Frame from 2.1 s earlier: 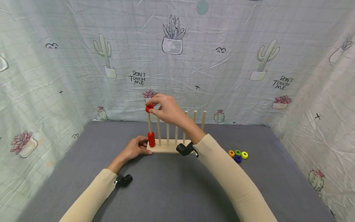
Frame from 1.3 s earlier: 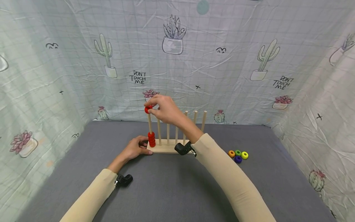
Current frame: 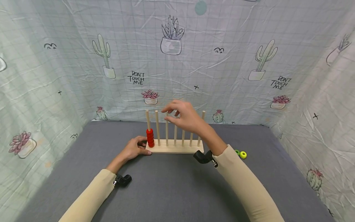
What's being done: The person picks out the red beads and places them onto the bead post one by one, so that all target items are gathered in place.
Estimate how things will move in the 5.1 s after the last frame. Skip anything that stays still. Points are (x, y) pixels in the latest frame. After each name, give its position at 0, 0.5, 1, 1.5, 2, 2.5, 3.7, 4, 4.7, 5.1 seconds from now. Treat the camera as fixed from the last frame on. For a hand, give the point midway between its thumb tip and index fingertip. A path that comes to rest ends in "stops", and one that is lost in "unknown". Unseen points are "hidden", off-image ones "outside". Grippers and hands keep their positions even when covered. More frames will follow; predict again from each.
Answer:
red bead: hidden hidden (223, 161) (223, 161) (223, 161) (223, 161) (223, 162) (223, 160) (220, 155) (216, 153)
right hand: (162, 116) (172, 129) (190, 141) (208, 150) (221, 157) (224, 161) (222, 162) (222, 161) (218, 156) (214, 154)

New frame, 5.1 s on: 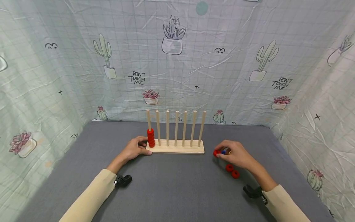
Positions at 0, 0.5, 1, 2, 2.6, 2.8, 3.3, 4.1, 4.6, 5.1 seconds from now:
red bead: (217, 153) (211, 150) (202, 147) (190, 140) (182, 133) (179, 131) (169, 123) (158, 113) (154, 108) (150, 108)
right hand: (215, 154) (209, 151) (200, 148) (187, 141) (180, 135) (177, 132) (167, 124) (155, 113) (151, 108) (147, 107)

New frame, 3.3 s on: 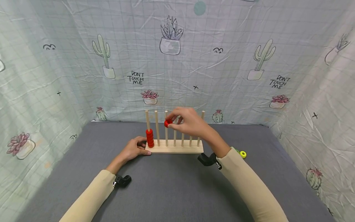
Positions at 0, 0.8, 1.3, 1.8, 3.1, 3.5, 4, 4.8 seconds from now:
red bead: (168, 123) (156, 113) (153, 108) (149, 108) (146, 111) (149, 128) stops
right hand: (166, 124) (154, 113) (150, 108) (146, 107) (143, 110) (143, 110) (150, 111) (165, 124)

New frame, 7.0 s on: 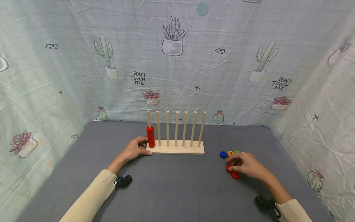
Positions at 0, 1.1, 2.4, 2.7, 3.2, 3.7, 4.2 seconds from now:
red bead: (229, 168) (224, 162) (192, 144) (184, 139) (175, 132) (165, 125) (157, 118)
right hand: (226, 167) (222, 163) (190, 145) (181, 141) (172, 134) (162, 126) (155, 118)

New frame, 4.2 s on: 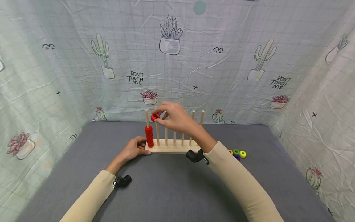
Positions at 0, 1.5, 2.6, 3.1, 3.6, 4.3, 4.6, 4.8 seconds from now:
red bead: (155, 118) (146, 109) (148, 124) stops
right hand: (152, 118) (142, 108) (153, 113) (164, 129) (179, 143) (202, 154) (210, 159) (215, 162)

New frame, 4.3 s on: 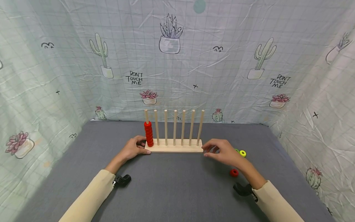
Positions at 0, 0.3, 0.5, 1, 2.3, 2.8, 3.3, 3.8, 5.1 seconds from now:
red bead: (235, 173) (235, 173) (235, 173) (235, 173) (228, 166) (219, 159) (210, 154) (199, 146) (167, 127)
right hand: (202, 153) (211, 159) (215, 162) (225, 168) (226, 167) (218, 160) (207, 155) (196, 148) (164, 127)

